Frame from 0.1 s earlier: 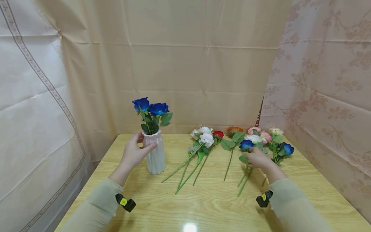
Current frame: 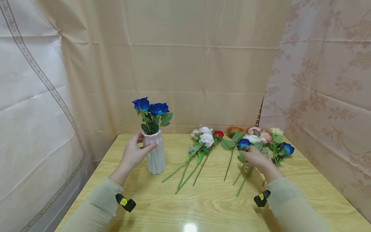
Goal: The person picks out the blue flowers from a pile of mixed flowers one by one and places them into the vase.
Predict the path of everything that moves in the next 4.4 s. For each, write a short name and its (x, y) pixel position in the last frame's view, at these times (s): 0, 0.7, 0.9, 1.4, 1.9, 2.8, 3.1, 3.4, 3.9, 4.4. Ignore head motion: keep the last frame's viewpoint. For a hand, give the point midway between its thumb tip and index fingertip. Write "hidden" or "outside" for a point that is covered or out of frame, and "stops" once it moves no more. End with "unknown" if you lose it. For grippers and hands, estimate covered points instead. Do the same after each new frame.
right hand: (243, 149) (248, 149) (248, 149) (238, 147) (240, 136) (240, 144) (240, 148) (238, 153) (238, 162) (239, 166)

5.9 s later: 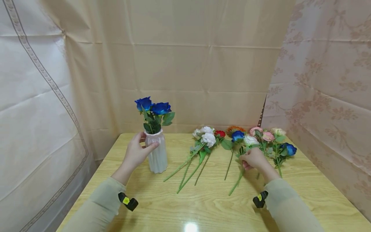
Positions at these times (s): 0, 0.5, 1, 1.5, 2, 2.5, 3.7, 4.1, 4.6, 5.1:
blue rose: (240, 148) (242, 139) (244, 133) (243, 129) (239, 128) (228, 127) (210, 131) stops
left hand: (155, 137) (155, 137) (155, 137) (155, 137) (155, 137) (155, 137) (155, 137) (151, 133) (150, 129) (166, 131)
right hand: (241, 159) (242, 151) (243, 145) (241, 141) (238, 140) (226, 140) (210, 145) stops

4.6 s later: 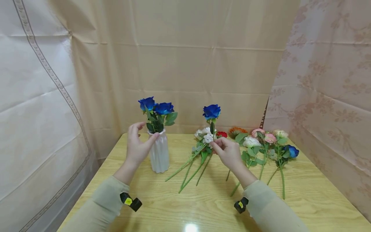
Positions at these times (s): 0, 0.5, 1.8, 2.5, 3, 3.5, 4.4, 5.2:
blue rose: (213, 130) (212, 130) (207, 132) (202, 132) (201, 133) (200, 132) (191, 123) (173, 111)
left hand: (153, 129) (169, 130) (201, 141) (205, 141) (204, 141) (202, 140) (192, 130) (177, 121)
right hand: (212, 144) (212, 144) (208, 148) (204, 150) (203, 151) (203, 150) (205, 142) (202, 139)

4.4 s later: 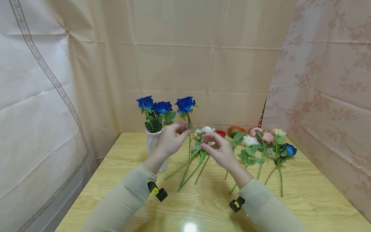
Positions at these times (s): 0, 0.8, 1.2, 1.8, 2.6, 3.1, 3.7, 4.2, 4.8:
blue rose: (189, 122) (171, 110) (163, 104) (150, 95) (131, 86) (131, 91) (137, 103) (140, 111) (145, 121)
left hand: (191, 129) (175, 120) (166, 115) (154, 105) (138, 96) (137, 100) (142, 110) (145, 119) (152, 129)
right hand: (204, 141) (200, 138) (198, 137) (193, 133) (188, 132) (184, 134) (183, 138) (178, 142) (175, 145)

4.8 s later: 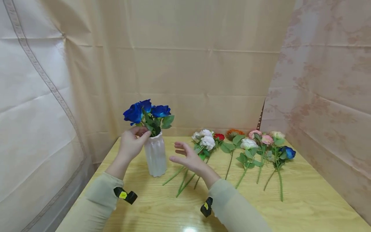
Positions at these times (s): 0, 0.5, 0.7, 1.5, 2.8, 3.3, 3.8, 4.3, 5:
blue rose: (143, 124) (143, 128) (142, 129) (147, 135) stops
left hand: (150, 132) (152, 136) (151, 135) (138, 125) (151, 140) (155, 142) stops

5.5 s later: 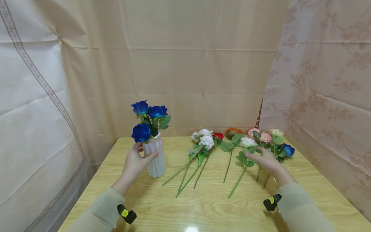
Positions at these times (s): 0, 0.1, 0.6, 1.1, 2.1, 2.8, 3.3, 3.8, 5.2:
white flower with leafy stem: (246, 160) (247, 160) (242, 159) (243, 158) (243, 158) (243, 158) (243, 158) (243, 158) (238, 157)
cream flower with long stem: (275, 152) (275, 152) (275, 152) (275, 152) (275, 152) (272, 153) (271, 154) (269, 154) (260, 151)
right hand: (252, 150) (251, 152) (240, 156) (256, 150) (273, 157) (266, 161) (271, 172) (263, 168) (241, 153)

